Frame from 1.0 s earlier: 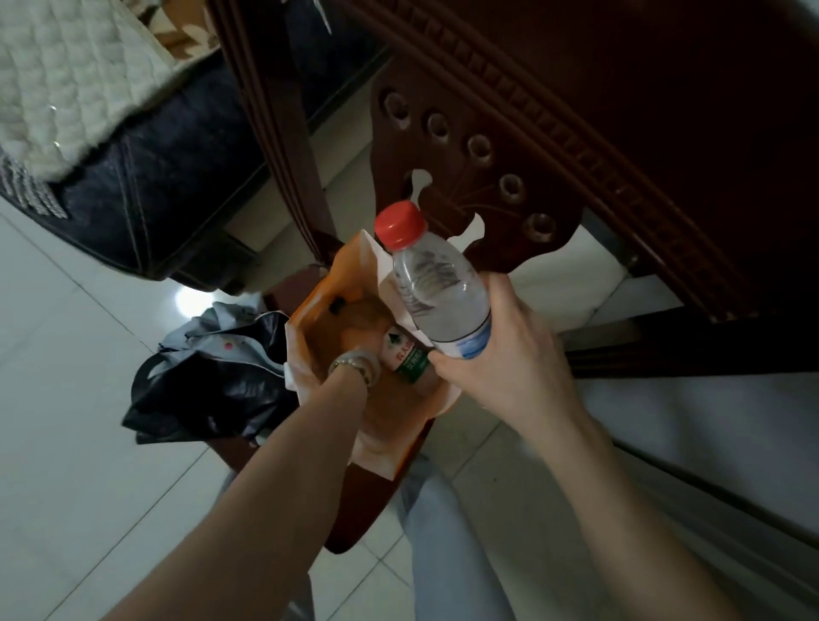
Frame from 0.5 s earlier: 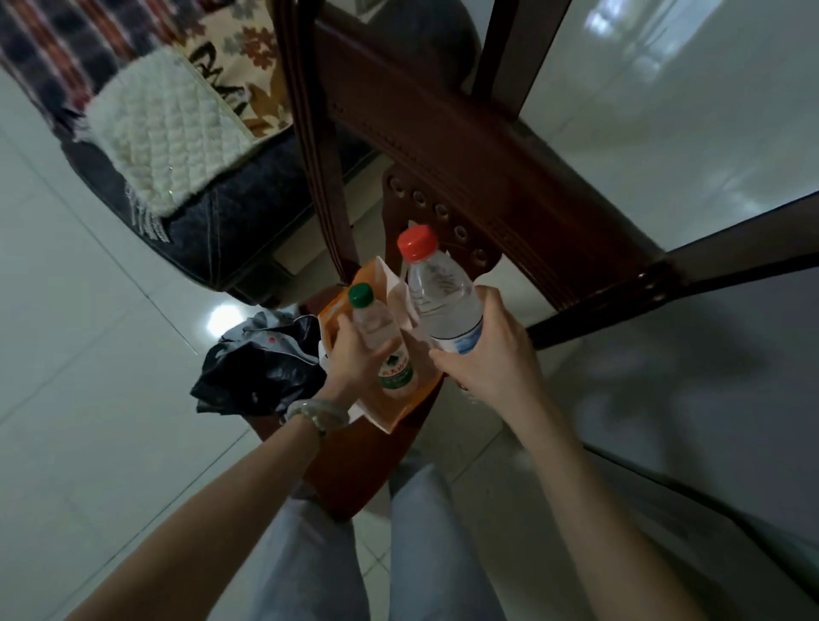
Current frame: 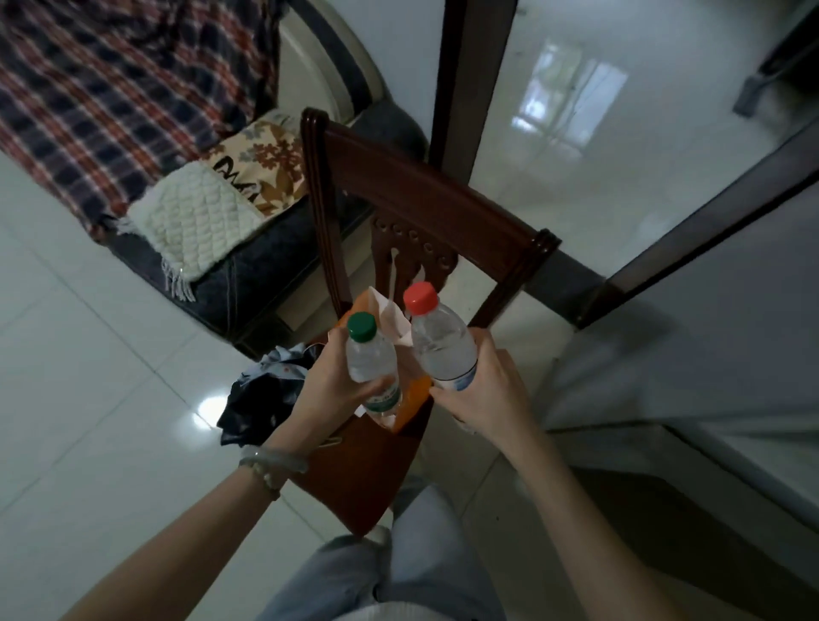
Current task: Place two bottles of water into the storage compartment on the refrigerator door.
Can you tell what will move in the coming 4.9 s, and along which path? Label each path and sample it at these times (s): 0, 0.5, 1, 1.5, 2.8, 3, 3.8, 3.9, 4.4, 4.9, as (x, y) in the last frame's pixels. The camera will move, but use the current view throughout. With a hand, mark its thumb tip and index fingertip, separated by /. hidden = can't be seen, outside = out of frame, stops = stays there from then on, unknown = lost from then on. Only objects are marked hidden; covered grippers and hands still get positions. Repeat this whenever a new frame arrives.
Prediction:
red-capped water bottle with blue label: (447, 352) (546, 613) outside hidden outside outside outside outside outside outside
green-capped water bottle: (372, 366) (437, 516) outside outside outside outside outside outside outside outside
left hand: (393, 379)/(364, 328) (450, 596)/(449, 513) outside unknown
right hand: (429, 393)/(459, 337) outside outside unknown

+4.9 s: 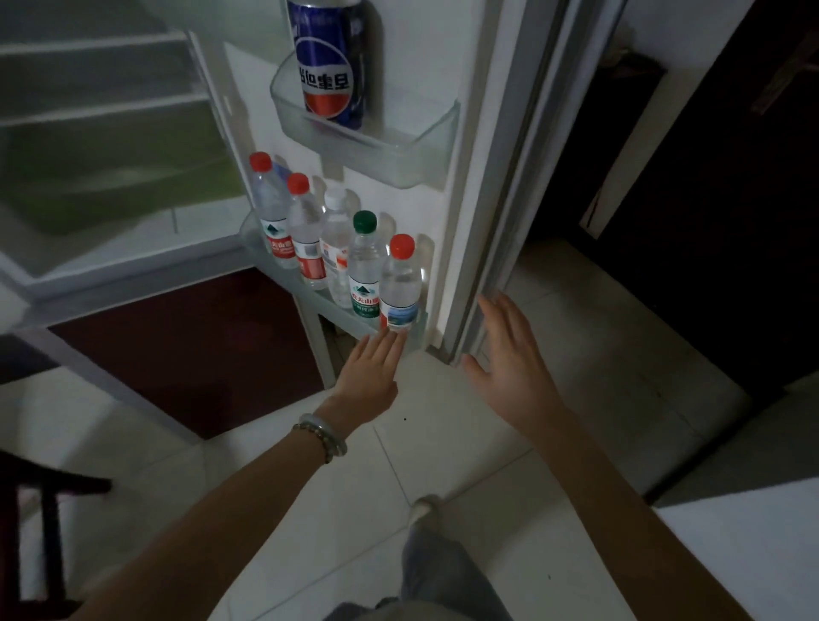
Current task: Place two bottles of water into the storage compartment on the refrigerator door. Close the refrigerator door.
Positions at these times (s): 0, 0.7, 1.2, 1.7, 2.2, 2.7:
red-capped water bottle with blue label: (401, 288) (129, 364) hidden hidden hidden hidden
dark red upper refrigerator door: (365, 128) (121, 158) (20, 107) (14, 66) (34, 41) (34, 45)
left hand: (396, 378)/(402, 326) (191, 473)/(134, 410) outside outside outside outside
right hand: (463, 355)/(479, 296) (185, 460)/(208, 354) outside outside outside outside

